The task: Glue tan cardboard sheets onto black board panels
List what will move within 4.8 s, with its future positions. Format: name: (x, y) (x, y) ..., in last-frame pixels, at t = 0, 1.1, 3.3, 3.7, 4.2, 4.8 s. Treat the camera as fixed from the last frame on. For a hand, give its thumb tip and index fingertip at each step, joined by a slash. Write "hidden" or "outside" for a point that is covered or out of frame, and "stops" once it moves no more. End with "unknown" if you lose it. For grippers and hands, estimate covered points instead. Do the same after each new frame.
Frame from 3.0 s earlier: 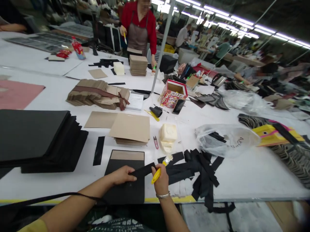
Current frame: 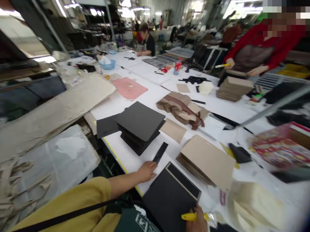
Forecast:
yellow-handled glue brush: (198, 217) (199, 210) outside outside (206, 228) (189, 191)
black board panel: (170, 203) (170, 203) (170, 203) (168, 202) (175, 194) (173, 193)
left hand: (156, 175)/(158, 166) (167, 182)/(170, 170) (142, 156)/(141, 149) (157, 189)/(156, 185) (162, 179)/(162, 177) (167, 228)/(180, 220)
right hand: (191, 211)/(194, 205) (198, 206)/(201, 200) outside/(193, 228) outside/(192, 229) (200, 222)/(201, 217) (189, 189)/(186, 186)

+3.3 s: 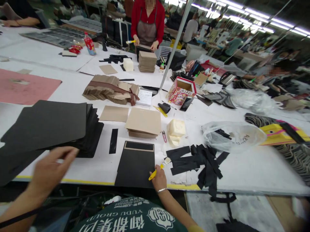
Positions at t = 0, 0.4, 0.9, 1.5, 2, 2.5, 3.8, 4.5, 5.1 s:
yellow-handled glue brush: (159, 169) (158, 170) (161, 160) (142, 148) (133, 145) (160, 146) (142, 104) (167, 141) (188, 135)
black board panel: (136, 169) (136, 168) (139, 159) stops
left hand: (77, 154)/(76, 149) (123, 167)/(122, 166) (123, 157)/(123, 156) (140, 182)/(146, 170) (141, 184)/(146, 170) (140, 184)/(146, 171) (152, 133)/(156, 127) (152, 132)/(152, 126) (148, 132)/(149, 128)
right hand: (153, 172)/(155, 167) (154, 172)/(154, 168) (157, 160)/(157, 157) (140, 147)/(140, 147) (132, 144)/(131, 146) (158, 143)/(158, 145) (139, 103)/(139, 106) (165, 141)/(162, 139) (188, 129)/(184, 127)

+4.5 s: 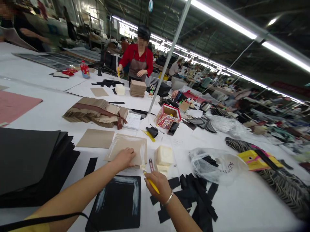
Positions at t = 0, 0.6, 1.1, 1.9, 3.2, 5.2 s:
yellow-handled glue brush: (150, 180) (172, 172) (156, 186) (143, 195) (140, 189) (121, 179)
tan cardboard sheet: (127, 150) (128, 151) (125, 150) (116, 201) (118, 194) (117, 195)
left hand: (134, 165)/(135, 156) (129, 165)/(131, 159) (115, 169)/(114, 165) (99, 195)/(94, 205) (103, 188)/(98, 196) (111, 209)/(117, 192)
right hand: (147, 180)/(144, 176) (171, 166)/(168, 161) (151, 181)/(152, 180) (138, 194)/(140, 193) (141, 191)/(139, 188) (119, 176)/(118, 178)

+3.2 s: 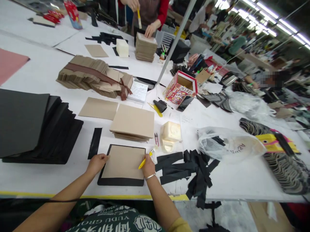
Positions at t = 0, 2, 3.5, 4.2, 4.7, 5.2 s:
yellow-handled glue brush: (146, 160) (127, 150) (159, 166) (147, 153) stops
black fabric strip: (170, 158) (170, 158) (133, 168) (129, 150) stops
left hand: (110, 156)/(106, 162) (118, 173)/(124, 160) (124, 179)/(124, 179) (115, 148)/(111, 153) stops
right hand: (146, 161)/(144, 159) (125, 148)/(124, 149) (151, 166)/(154, 165) (142, 153)/(144, 152) stops

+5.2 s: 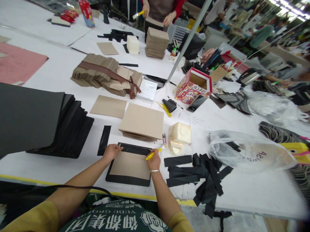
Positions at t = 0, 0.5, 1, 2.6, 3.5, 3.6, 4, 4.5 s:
yellow-handled glue brush: (155, 153) (156, 150) (146, 156) (141, 179) (153, 169) (154, 168) (189, 170) (194, 166)
black board panel: (27, 116) (27, 116) (27, 116) hidden (130, 166) stops
left hand: (123, 148)/(119, 152) (122, 147)/(119, 145) (124, 153)/(129, 149) unknown
right hand: (151, 155)/(152, 152) (151, 156)/(153, 150) (142, 157)/(141, 153) (135, 179)/(136, 177) (149, 169)/(150, 167) (148, 169)/(151, 167) (189, 168)/(184, 164) unknown

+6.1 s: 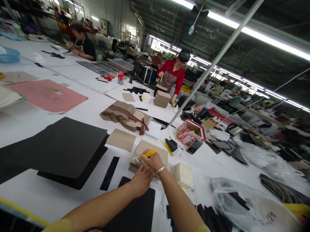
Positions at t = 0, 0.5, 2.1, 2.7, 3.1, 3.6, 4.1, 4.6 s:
yellow-handled glue brush: (145, 155) (170, 149) (176, 175) (173, 209) (165, 213) (158, 216) (156, 212) (155, 212)
tan cardboard sheet: (150, 157) (150, 157) (149, 162) (144, 179) (133, 198) (132, 206) (132, 204) (131, 203)
left hand: (151, 184)/(156, 173) (151, 181)/(155, 173) (150, 177)/(153, 177) (141, 202)/(139, 188) (118, 211)/(122, 201) (117, 198)/(112, 206) (116, 195)/(112, 203) (117, 194)/(111, 203)
right hand: (142, 154)/(142, 155) (170, 146)/(168, 149) (174, 173)/(171, 171) (165, 202)/(168, 204) unknown

